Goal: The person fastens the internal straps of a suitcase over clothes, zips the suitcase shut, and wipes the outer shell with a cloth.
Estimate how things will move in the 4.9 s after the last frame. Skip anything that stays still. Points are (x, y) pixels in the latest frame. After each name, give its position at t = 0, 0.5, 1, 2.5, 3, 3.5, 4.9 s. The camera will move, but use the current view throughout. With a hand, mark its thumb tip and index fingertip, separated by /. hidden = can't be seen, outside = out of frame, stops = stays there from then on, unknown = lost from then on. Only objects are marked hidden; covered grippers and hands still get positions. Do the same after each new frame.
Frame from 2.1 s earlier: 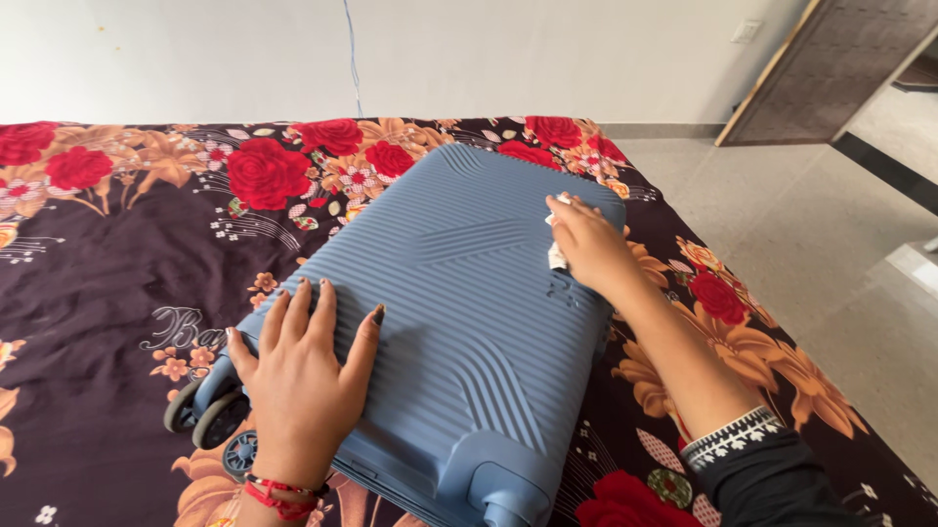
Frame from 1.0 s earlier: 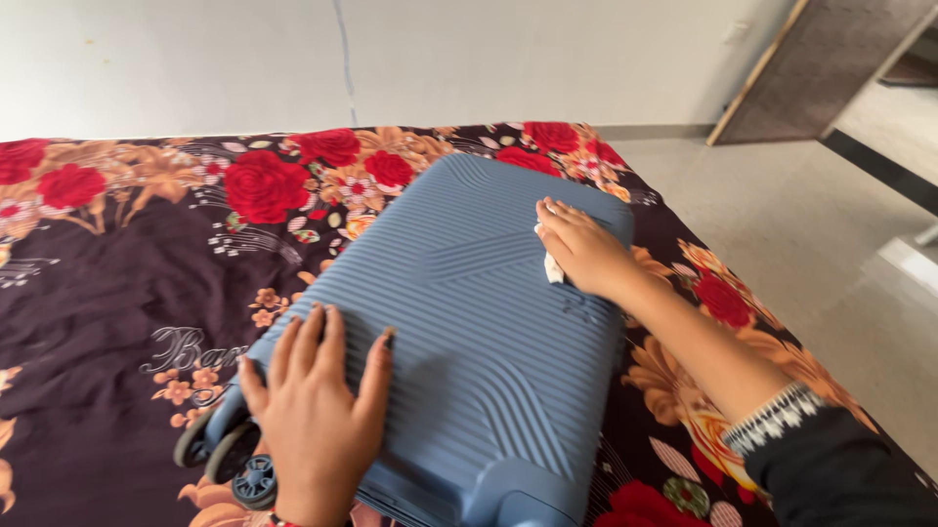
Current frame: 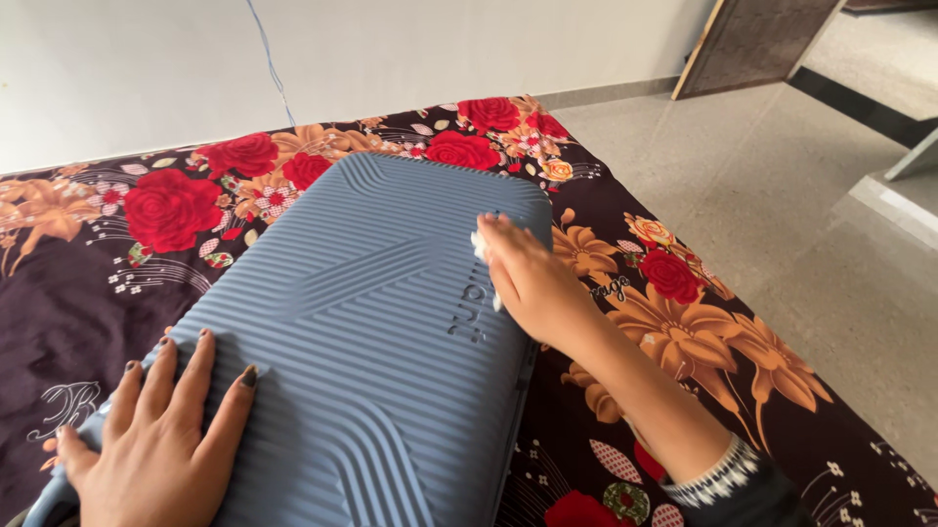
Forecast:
small white cloth: (488, 256) (447, 230) (506, 223) (463, 180) (289, 270) (274, 284) (464, 209)
right hand: (490, 258)/(480, 220) (433, 262)/(422, 237) (380, 291)/(382, 230) (462, 179)/(466, 162) (286, 311)/(277, 272) (287, 301)/(253, 282) (474, 211)/(463, 195)

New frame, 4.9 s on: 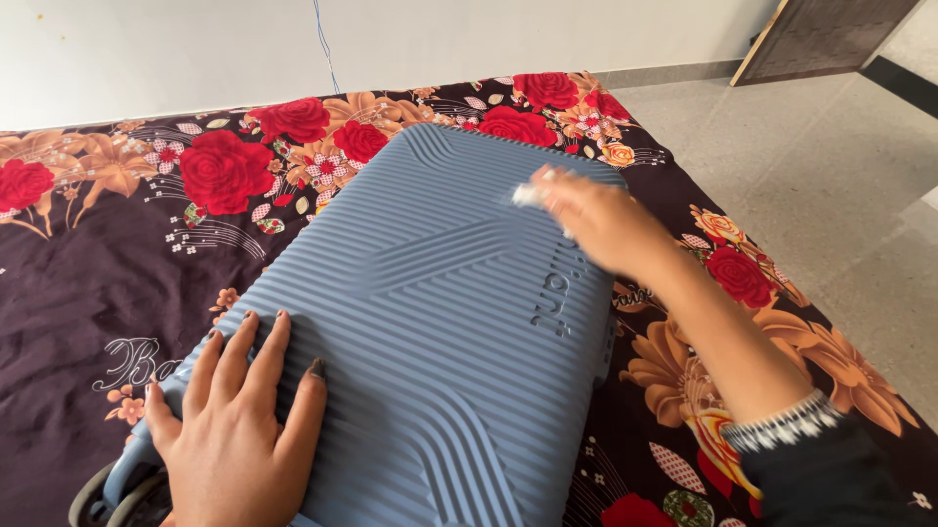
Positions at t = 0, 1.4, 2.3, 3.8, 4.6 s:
blue ribbed hard-shell suitcase: (413, 307) (413, 307) (413, 307) (427, 312) (398, 342)
small white cloth: (539, 198) (463, 196) hidden (545, 136) (639, 239)
left hand: (315, 379)/(277, 318) (285, 374)/(247, 318) (232, 432)/(198, 351) (442, 451)/(273, 427) (152, 435)/(135, 302)
right hand: (551, 201)/(537, 182) (471, 202)/(465, 185) (292, 413)/(260, 390) (519, 146)/(560, 157) (617, 244)/(657, 268)

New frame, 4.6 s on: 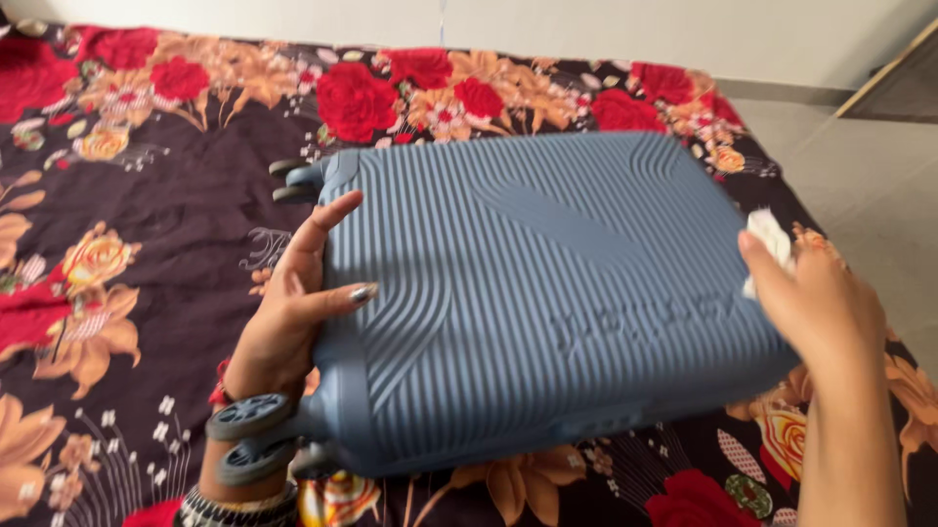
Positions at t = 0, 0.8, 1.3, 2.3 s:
blue ribbed hard-shell suitcase: (542, 285) (533, 306) stops
small white cloth: (768, 247) (524, 251) (585, 219) (371, 176)
left hand: (369, 304)/(362, 197) (494, 346)/(402, 244) (466, 315)/(420, 250) (430, 303)/(358, 221)
right hand: (748, 247)/(775, 280) (496, 306)/(481, 242) (584, 247)/(583, 206) (377, 224)/(350, 188)

